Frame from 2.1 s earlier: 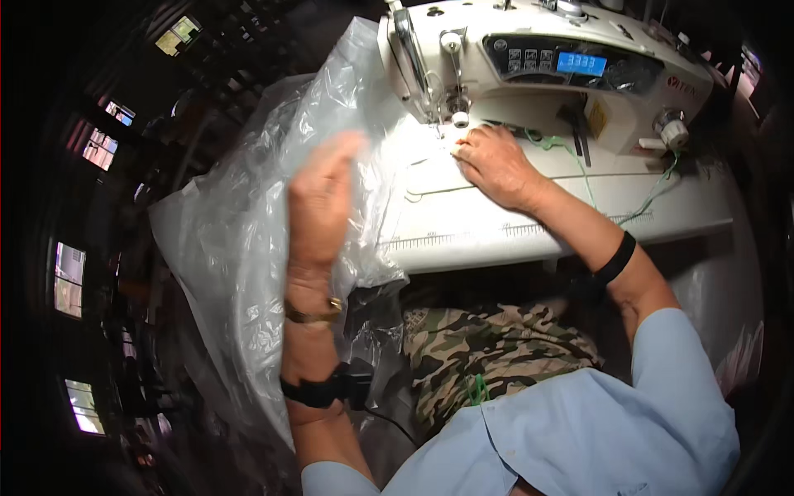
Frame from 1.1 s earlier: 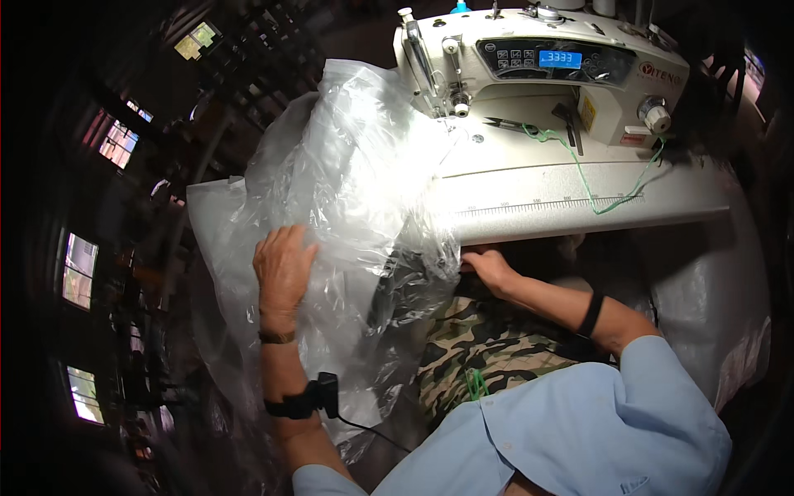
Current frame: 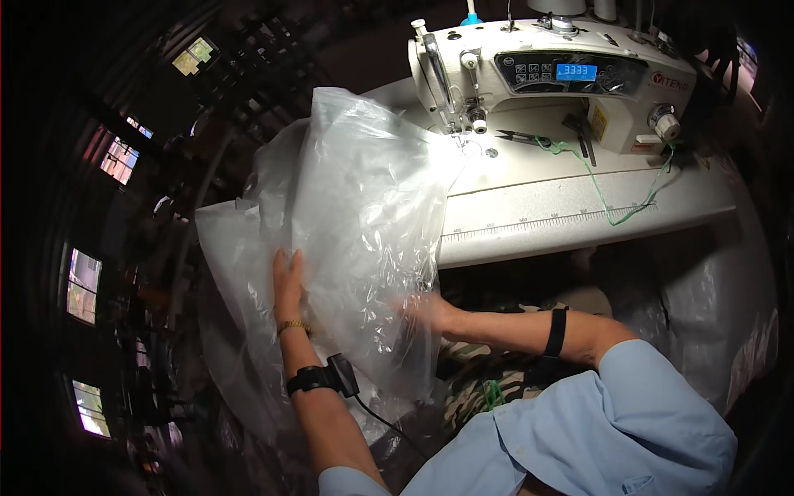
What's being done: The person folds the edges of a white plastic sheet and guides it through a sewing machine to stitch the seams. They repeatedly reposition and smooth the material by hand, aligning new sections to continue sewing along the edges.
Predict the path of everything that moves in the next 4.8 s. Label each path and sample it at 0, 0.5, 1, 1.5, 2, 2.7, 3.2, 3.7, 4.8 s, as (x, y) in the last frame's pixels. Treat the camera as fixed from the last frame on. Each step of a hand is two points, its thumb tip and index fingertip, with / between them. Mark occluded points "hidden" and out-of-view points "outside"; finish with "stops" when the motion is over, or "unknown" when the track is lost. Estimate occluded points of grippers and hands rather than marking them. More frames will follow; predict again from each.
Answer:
white plastic sheet with clear liner: (341, 248) (364, 274) (367, 279) (362, 283) (352, 288) (355, 298) (355, 297) (366, 260) (359, 239)
left hand: (301, 254)/(280, 250) (286, 298)/(273, 291) (480, 325)/(470, 298) (464, 329)/(462, 325) (463, 343)/(459, 340) (458, 346)/(457, 340) (455, 365)/(455, 332) (472, 343)/(475, 325) (461, 199)/(459, 192)
right hand: (387, 300)/(386, 308) (466, 329)/(473, 350) (462, 352)/(463, 361) (469, 353)/(465, 356) (471, 366)/(470, 369) (486, 311)/(486, 305) (463, 205)/(462, 190) (462, 209)/(462, 192) (467, 188)/(464, 187)

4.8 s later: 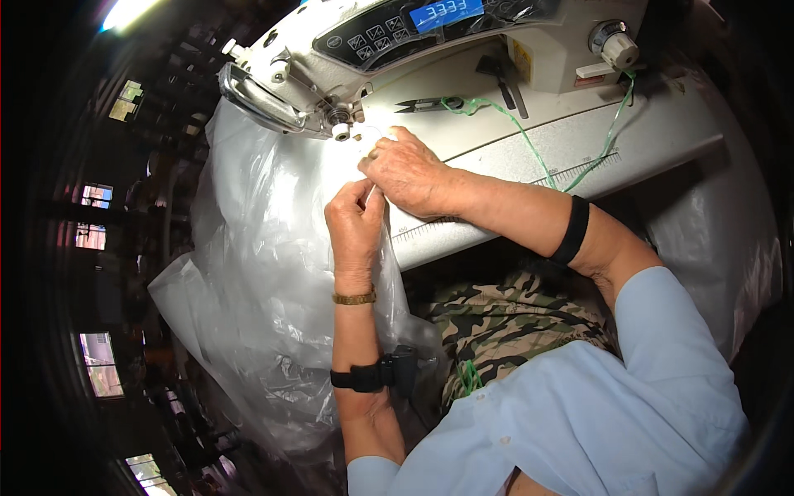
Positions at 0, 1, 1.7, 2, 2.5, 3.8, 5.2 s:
white plastic sheet with clear liner: (285, 273) (300, 283) (302, 288) (307, 272) (300, 301) (300, 331) (276, 272)
left hand: (375, 196)/(373, 185) (290, 272)/(266, 260) (290, 270)/(266, 258) (289, 271)/(266, 258) (374, 335)/(339, 312) (427, 360)/(416, 341) (387, 227)/(387, 224)
right hand: (381, 178)/(378, 177) (386, 297)/(383, 278) (403, 282)/(388, 285) (445, 374)/(445, 375) (435, 377)/(431, 374) (429, 320)/(438, 308) (387, 188)/(381, 167)

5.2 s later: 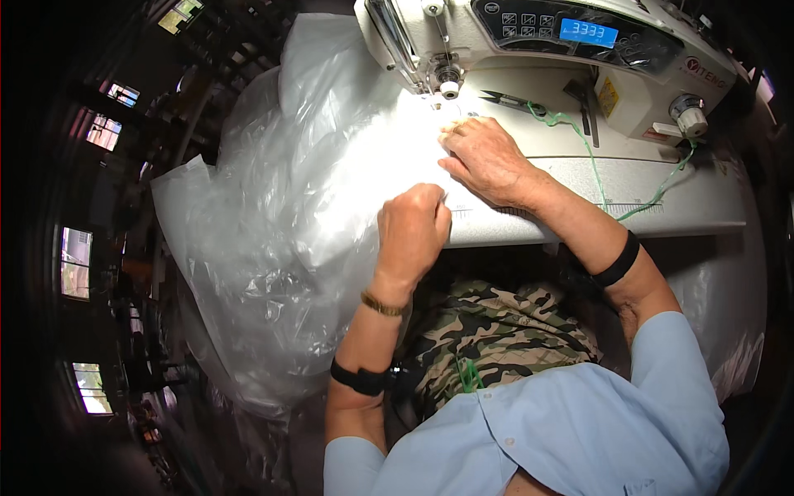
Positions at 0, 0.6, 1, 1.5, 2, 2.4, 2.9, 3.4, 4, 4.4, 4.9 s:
white plastic sheet with clear liner: (304, 211) (298, 229) (296, 229) (297, 237) (303, 246) (301, 252) (315, 260) (322, 271) (324, 259) (331, 273) (331, 280)
left hand: (438, 202)/(438, 199) (312, 227)/(302, 202) (301, 235)/(296, 222) (295, 226)/(295, 218) (293, 221)/(296, 217) (296, 224)/(296, 218) (299, 229)/(296, 218) (323, 249)/(316, 231) (407, 329)/(410, 307) (468, 342)/(447, 315) (455, 338)/(449, 333)
right hand: (447, 165)/(446, 143) (456, 164)/(454, 157) (425, 233)/(425, 223) (412, 265)/(400, 240) (398, 383)/(373, 369) (425, 330)/(422, 317) (473, 349)/(466, 342) (477, 325)/(467, 304) (435, 341)/(435, 344) (445, 385)/(439, 382) (496, 299)/(504, 275)

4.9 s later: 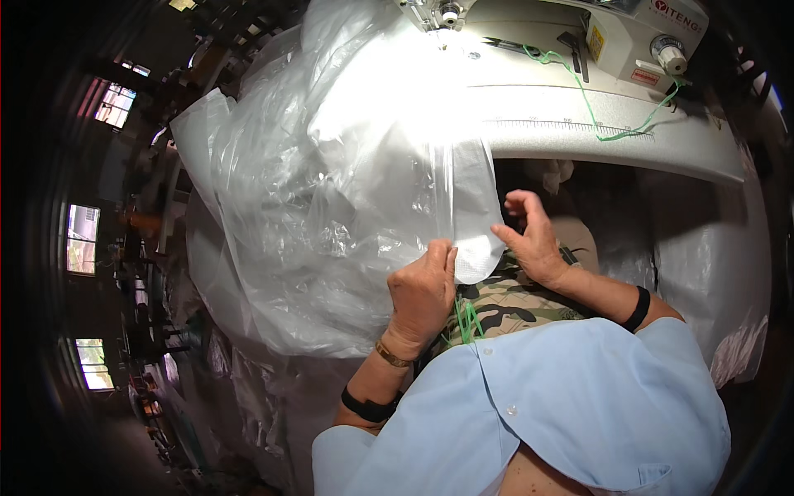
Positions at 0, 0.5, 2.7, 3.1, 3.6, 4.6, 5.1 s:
white plastic sheet with clear liner: (335, 186) (330, 199) (330, 215) (333, 192) (316, 176) (317, 180) (313, 168)
left hand: (453, 252)/(447, 246) (456, 261)/(456, 252) (428, 279)/(430, 240) (450, 255)/(456, 232) (444, 153)/(441, 152) (348, 149)/(342, 138) (347, 146)/(345, 129)
right hand: (496, 226)/(504, 204) (464, 286)/(466, 286) (442, 106)/(440, 101) (443, 93)/(441, 84) (446, 97)/(445, 82) (450, 128)/(447, 104) (364, 232)/(366, 254)

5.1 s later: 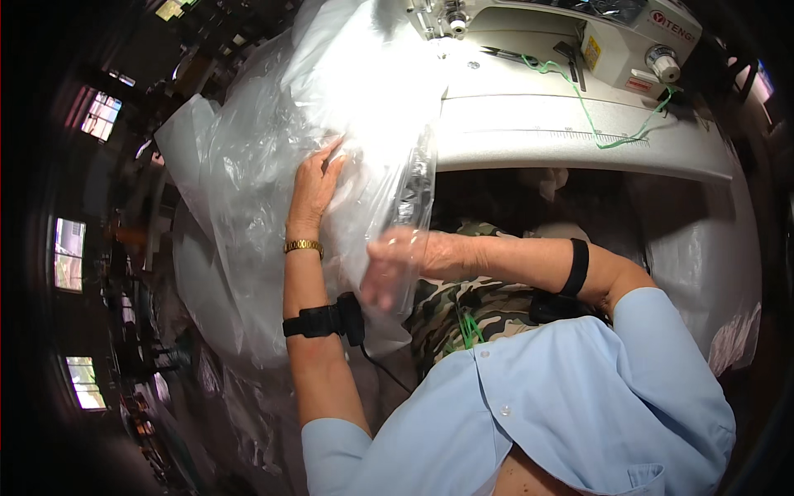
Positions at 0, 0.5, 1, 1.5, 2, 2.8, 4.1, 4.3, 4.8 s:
white plastic sheet with clear liner: (310, 180) (319, 170) (328, 175) (329, 196) (330, 209) (335, 218) (322, 139) (320, 136) (301, 142)
left hand: (342, 157)/(340, 139) (346, 164)/(335, 147) (354, 170)/(343, 149) (443, 246)/(439, 248) (461, 250)/(460, 246) (456, 265)/(448, 234) (445, 141)/(444, 140) (444, 110)/(442, 110) (422, 87)/(423, 85)
right hand: (369, 245)/(369, 268) (423, 228)/(428, 248) (461, 268)/(456, 285) (461, 278)/(456, 289) (464, 299)/(475, 298) (472, 206)/(475, 194) (447, 106)/(448, 93) (450, 99)/(452, 95) (488, 70)/(494, 54)

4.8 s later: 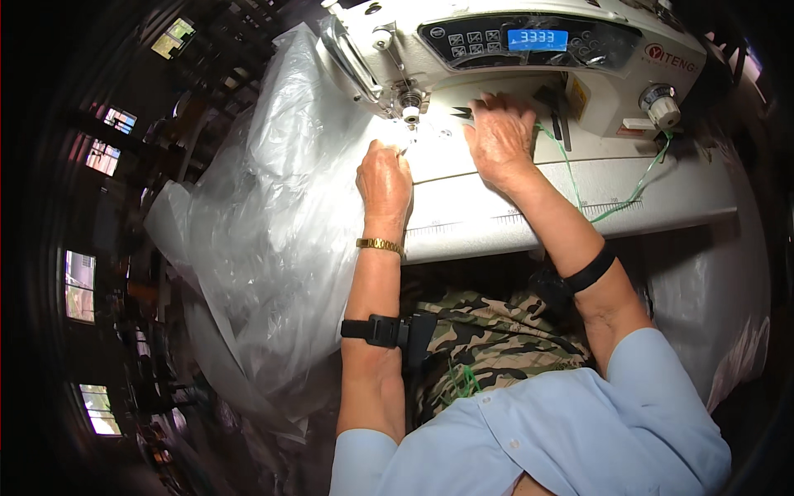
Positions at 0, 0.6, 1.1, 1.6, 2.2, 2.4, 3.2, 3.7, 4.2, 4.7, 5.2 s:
white plastic sheet with clear liner: (285, 229) (271, 245) (277, 252) (281, 250) (288, 286) (284, 293) (282, 285) (270, 354) (252, 445) (261, 435) (261, 425)
black thread snips on a green string: (474, 114) (449, 135) (407, 146) (457, 134) (498, 122) stops
left hand: (398, 157)/(399, 153) (366, 161)/(367, 158) (375, 166)/(374, 160) (394, 158)/(385, 163) (341, 369)/(315, 360) (312, 409)/(285, 414) (284, 424)/(286, 424) (295, 466)/(279, 446) (253, 438)/(242, 411) (102, 351)/(96, 328) (89, 344)/(69, 331)
right hand: (465, 130)/(471, 109) (458, 143)/(463, 144) (412, 157)/(423, 143) (461, 144)/(465, 132) (383, 199)/(365, 173) (387, 195)/(362, 166) (359, 182)/(361, 144) (247, 291)/(260, 238) (249, 410)/(242, 411) (297, 376)/(298, 368) (336, 368)/(334, 347)

